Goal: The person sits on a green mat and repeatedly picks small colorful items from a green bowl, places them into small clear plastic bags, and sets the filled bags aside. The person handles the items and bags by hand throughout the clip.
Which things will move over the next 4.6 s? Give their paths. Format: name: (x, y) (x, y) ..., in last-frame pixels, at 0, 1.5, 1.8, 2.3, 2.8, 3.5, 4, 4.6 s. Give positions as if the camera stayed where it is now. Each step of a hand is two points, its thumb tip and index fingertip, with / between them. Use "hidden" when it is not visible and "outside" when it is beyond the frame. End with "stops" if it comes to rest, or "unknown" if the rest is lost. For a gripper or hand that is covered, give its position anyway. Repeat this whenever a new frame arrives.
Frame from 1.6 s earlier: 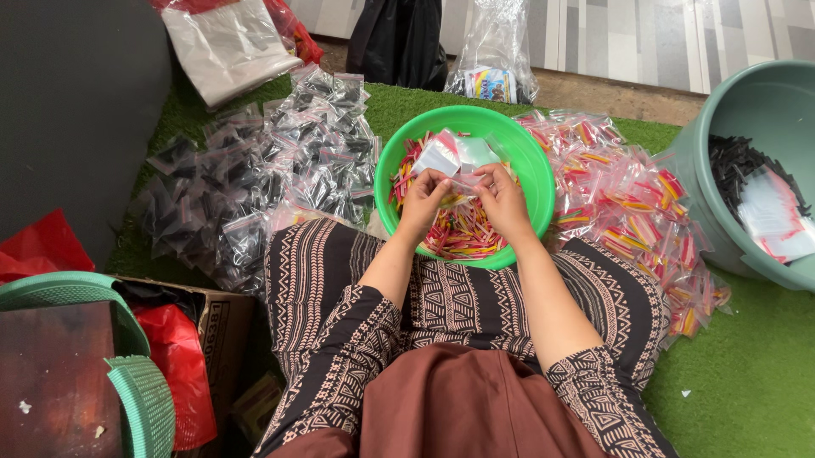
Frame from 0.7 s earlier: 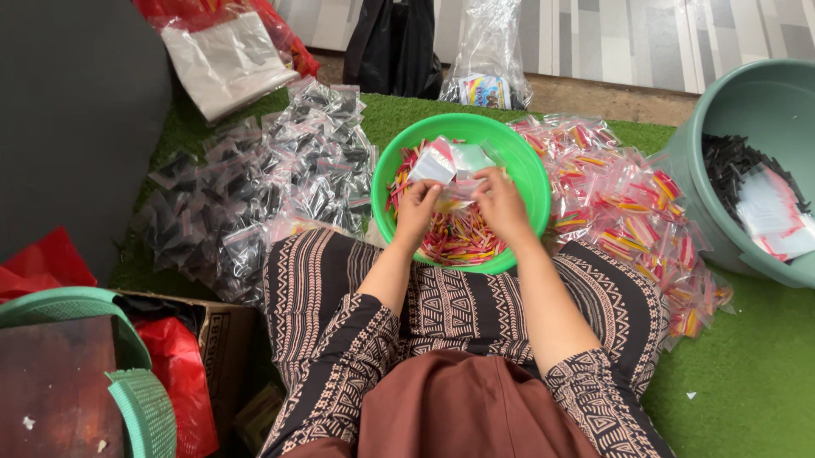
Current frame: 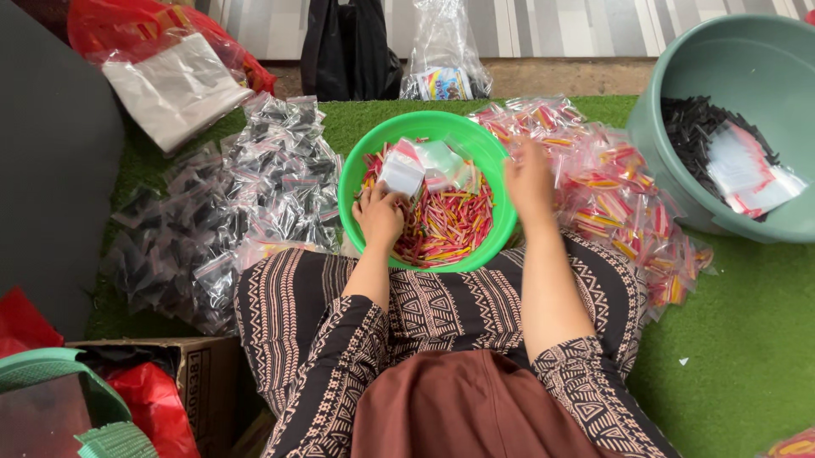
small clear zip bag: hidden (420, 180) (425, 184) (433, 185) (426, 189) (433, 187) (435, 188) (419, 188)
left hand: (399, 207)/(403, 194) (389, 173)/(392, 175) (427, 185)/(413, 175) (431, 193)/(433, 198) (426, 198)/(423, 199) (434, 196)/(429, 200) (436, 205)/(443, 183) (429, 195)/(416, 172)
right hand: (509, 162)/(515, 138) (435, 189)/(432, 186) (441, 182)/(442, 184) (433, 200)/(436, 203) (429, 204)/(432, 191) (448, 193)/(439, 188) (434, 204)/(427, 188) (436, 219)/(431, 210)

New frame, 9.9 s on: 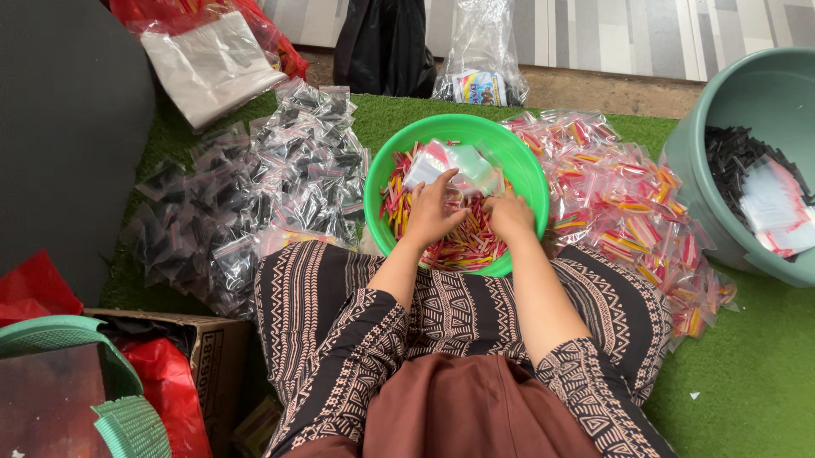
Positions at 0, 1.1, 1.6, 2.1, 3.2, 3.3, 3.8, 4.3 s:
small clear zip bag: (458, 191) (461, 190) (461, 192) (460, 191) (470, 191) (475, 189) (472, 192) (465, 184)
left hand: (466, 213)/(455, 170) (468, 209)/(455, 168) (466, 208)/(454, 167) (463, 205)/(449, 167) (465, 199)/(471, 191) (465, 200)/(471, 197) (454, 185)/(447, 168) (460, 195)/(465, 182)
right hand: (493, 214)/(484, 208) (480, 202)/(482, 196) (466, 222)/(470, 218) (472, 204)/(466, 200) (488, 177)/(484, 173) (495, 173)/(490, 169) (494, 175)/(489, 171) (491, 176)/(490, 165)

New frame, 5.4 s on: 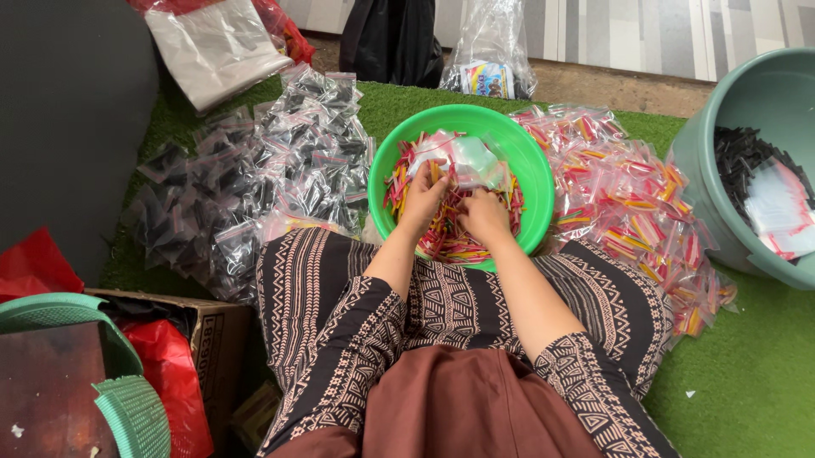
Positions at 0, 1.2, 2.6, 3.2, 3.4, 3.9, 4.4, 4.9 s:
small clear zip bag: (438, 174) (473, 187) (465, 183) hidden hidden hidden hidden hidden
small clear zip bag: hidden hidden hidden hidden hidden (485, 169) (477, 186) (468, 185)
left hand: (449, 175)/(448, 158) (464, 207)/(474, 183) (460, 180)/(462, 182) (439, 175)/(439, 168) (437, 175)/(437, 168) (444, 178)/(443, 171) (467, 183)/(471, 189) (468, 191)/(460, 197)
right hand: (458, 215)/(459, 206) (489, 172)/(496, 159) (472, 187)/(476, 172) (658, 163)/(671, 151) (556, 165)/(574, 143) (497, 172)/(496, 160) (494, 172)/(499, 160) (465, 201)/(459, 197)

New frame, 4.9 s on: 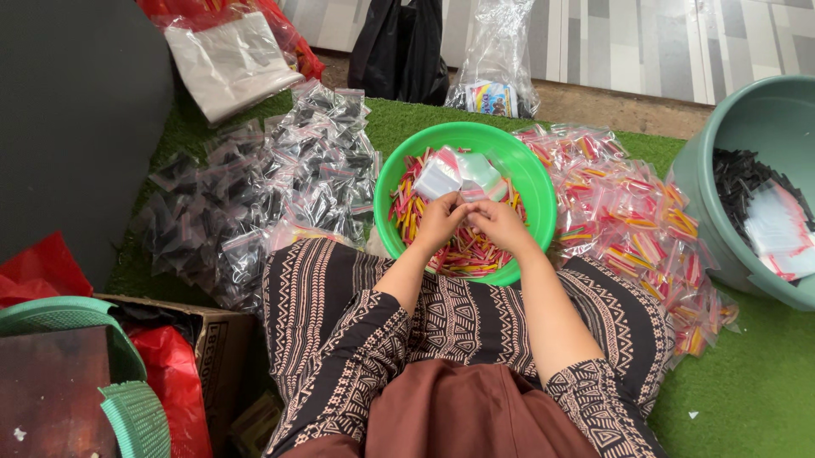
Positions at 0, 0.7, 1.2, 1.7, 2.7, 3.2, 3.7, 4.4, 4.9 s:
small clear zip bag: (471, 200) (468, 200) (470, 201) (459, 199) (452, 198) (434, 188) (428, 186) (462, 202) (436, 189)
left hand: (471, 206)/(463, 212) (474, 214)/(463, 218) (468, 214)/(462, 195) (469, 206)/(457, 192) (462, 197)/(451, 184) (440, 180)/(430, 167) (439, 180)/(428, 168) (471, 215)/(459, 181) (448, 188)/(430, 169)
right hand: (467, 216)/(462, 212) (478, 209)/(471, 200) (478, 203)/(475, 197) (512, 209)/(521, 198) (481, 207)/(478, 205) (450, 226)/(442, 212) (487, 234)/(479, 218) (493, 187)/(498, 177) (456, 218)/(451, 207)

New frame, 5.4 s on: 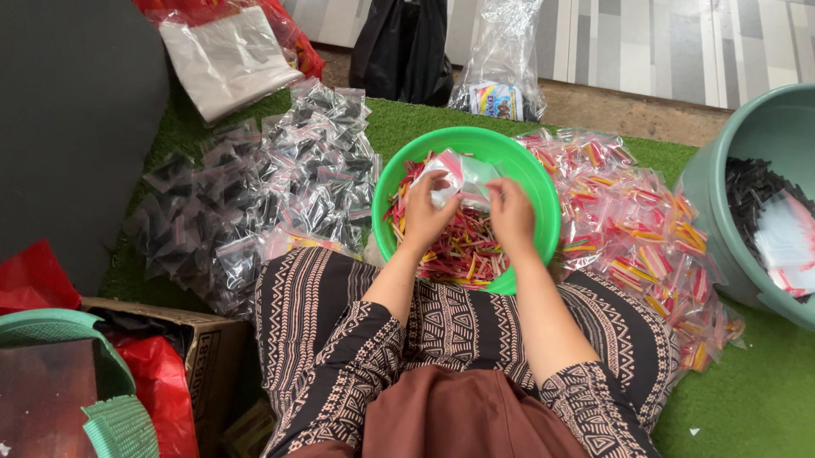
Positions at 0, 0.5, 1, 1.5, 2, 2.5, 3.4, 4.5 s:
small clear zip bag: (458, 191) (451, 195) (461, 196) (447, 194) (445, 193) (468, 207) (444, 192) (455, 198)
left hand: (460, 197)/(445, 175) (463, 199)/(450, 171) (464, 200)/(450, 173) (459, 198)/(447, 169) (457, 196)/(443, 169) (474, 222)/(466, 177) (455, 199)/(437, 160) (463, 207)/(450, 167)
right hand: (488, 191)/(487, 186) (465, 206)/(461, 197) (487, 191)/(491, 171) (463, 205)/(459, 200) (464, 226)/(461, 220) (491, 210)/(487, 202) (459, 228)/(461, 221) (473, 224)/(475, 212)

